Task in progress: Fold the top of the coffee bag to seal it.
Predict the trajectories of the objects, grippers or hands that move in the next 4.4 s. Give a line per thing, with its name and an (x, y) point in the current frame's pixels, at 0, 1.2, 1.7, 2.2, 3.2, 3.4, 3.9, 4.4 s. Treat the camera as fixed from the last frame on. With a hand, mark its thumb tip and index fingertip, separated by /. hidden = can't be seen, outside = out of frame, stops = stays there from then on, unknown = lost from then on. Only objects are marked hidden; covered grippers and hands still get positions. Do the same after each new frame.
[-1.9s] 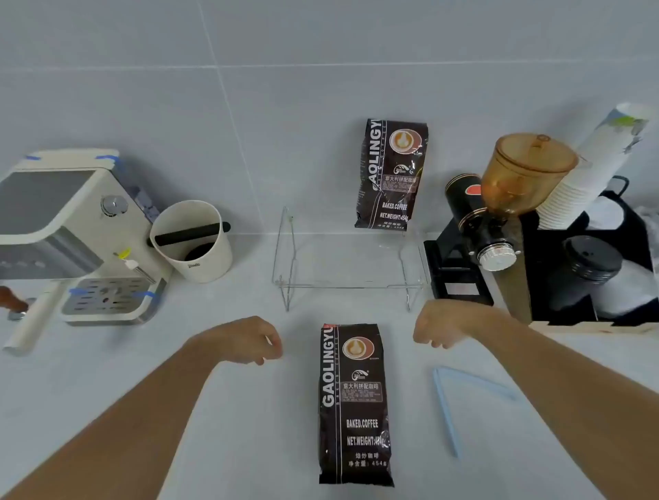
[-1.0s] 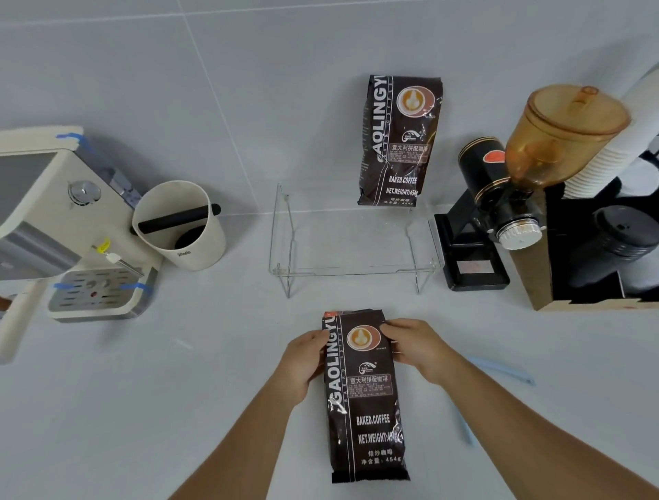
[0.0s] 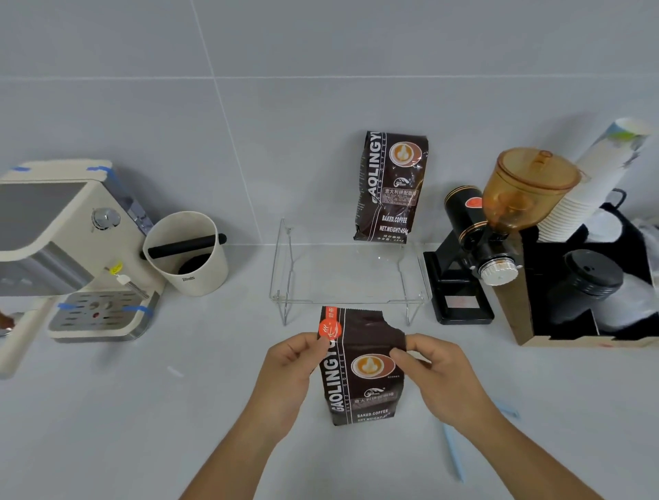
dark brown coffee bag: (362, 369) (370, 371) (370, 388) (372, 387) (371, 398) (380, 416) (374, 396) (372, 392)
light blue sealing clip: (450, 438) (450, 438) (450, 438) (450, 438) (450, 438) (450, 438) (450, 438) (448, 419)
left hand: (327, 342)/(340, 349) (336, 331)/(338, 321) (343, 336)/(344, 336) (340, 335)/(349, 328) (359, 358)/(364, 362) (366, 376)/(363, 384) (358, 357)/(360, 360) (344, 362)/(350, 363)
right hand: (393, 352)/(387, 358) (395, 332)/(388, 316) (384, 339)/(380, 339) (382, 333)/(380, 334) (379, 361)/(374, 371) (400, 380)/(382, 379) (412, 360)/(399, 352) (482, 388)/(475, 379)

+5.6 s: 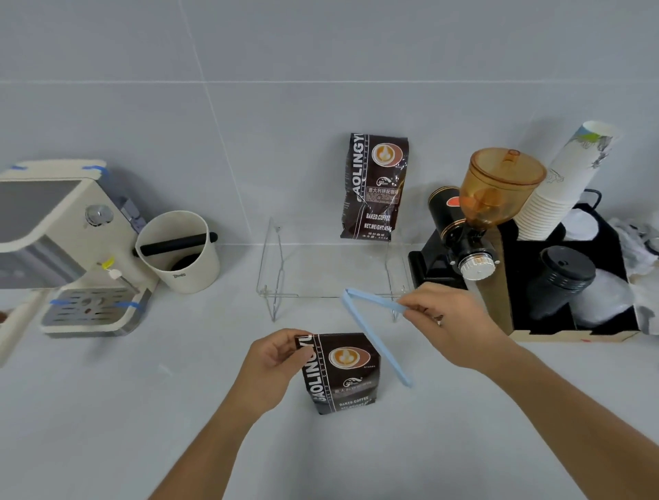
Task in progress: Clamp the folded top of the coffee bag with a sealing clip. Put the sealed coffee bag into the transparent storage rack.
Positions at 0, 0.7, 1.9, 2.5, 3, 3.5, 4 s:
light blue sealing clip: (369, 323) (311, 356) (349, 343) (357, 343) (350, 344) (340, 339) (338, 327)
left hand: (307, 352)/(315, 343) (305, 351)/(312, 316) (341, 341)/(342, 318) (339, 337)/(339, 331) (336, 339)/(337, 323) (309, 365)/(313, 340) (317, 377)/(314, 349)
right hand: (407, 314)/(397, 308) (343, 317)/(335, 315) (380, 346)/(374, 319) (380, 342)/(375, 336) (379, 342)/(377, 336) (374, 363)/(366, 338) (369, 373)/(365, 361)

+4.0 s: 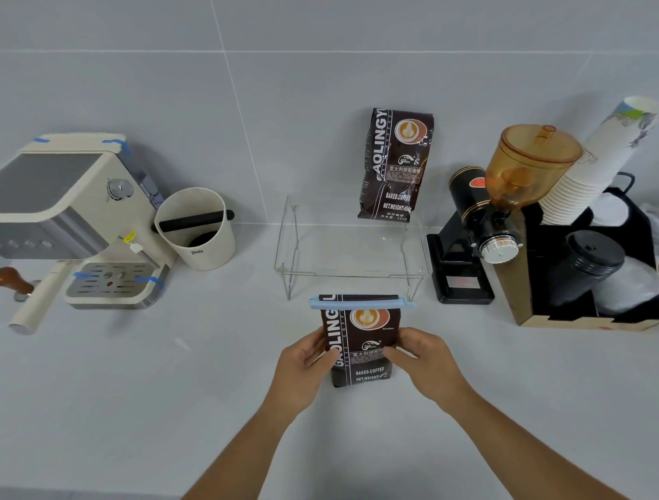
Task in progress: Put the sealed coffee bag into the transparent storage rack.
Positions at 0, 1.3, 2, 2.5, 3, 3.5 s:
dark brown coffee bag: (360, 340) (328, 174) (316, 156) (317, 168) (320, 161) (321, 162)
light blue sealing clip: (360, 303) (329, 107) (317, 114) (319, 131) (322, 112) (324, 114)
left hand: (334, 354)/(331, 326) (295, 185)/(295, 170) (293, 169)/(293, 148) (298, 189)/(295, 167) (304, 180)/(299, 156) (305, 182)/(298, 160)
right hand: (386, 352)/(383, 340) (362, 186)/(353, 170) (341, 166)/(329, 154) (338, 187)/(334, 164) (336, 184)/(337, 154) (337, 184)/(338, 159)

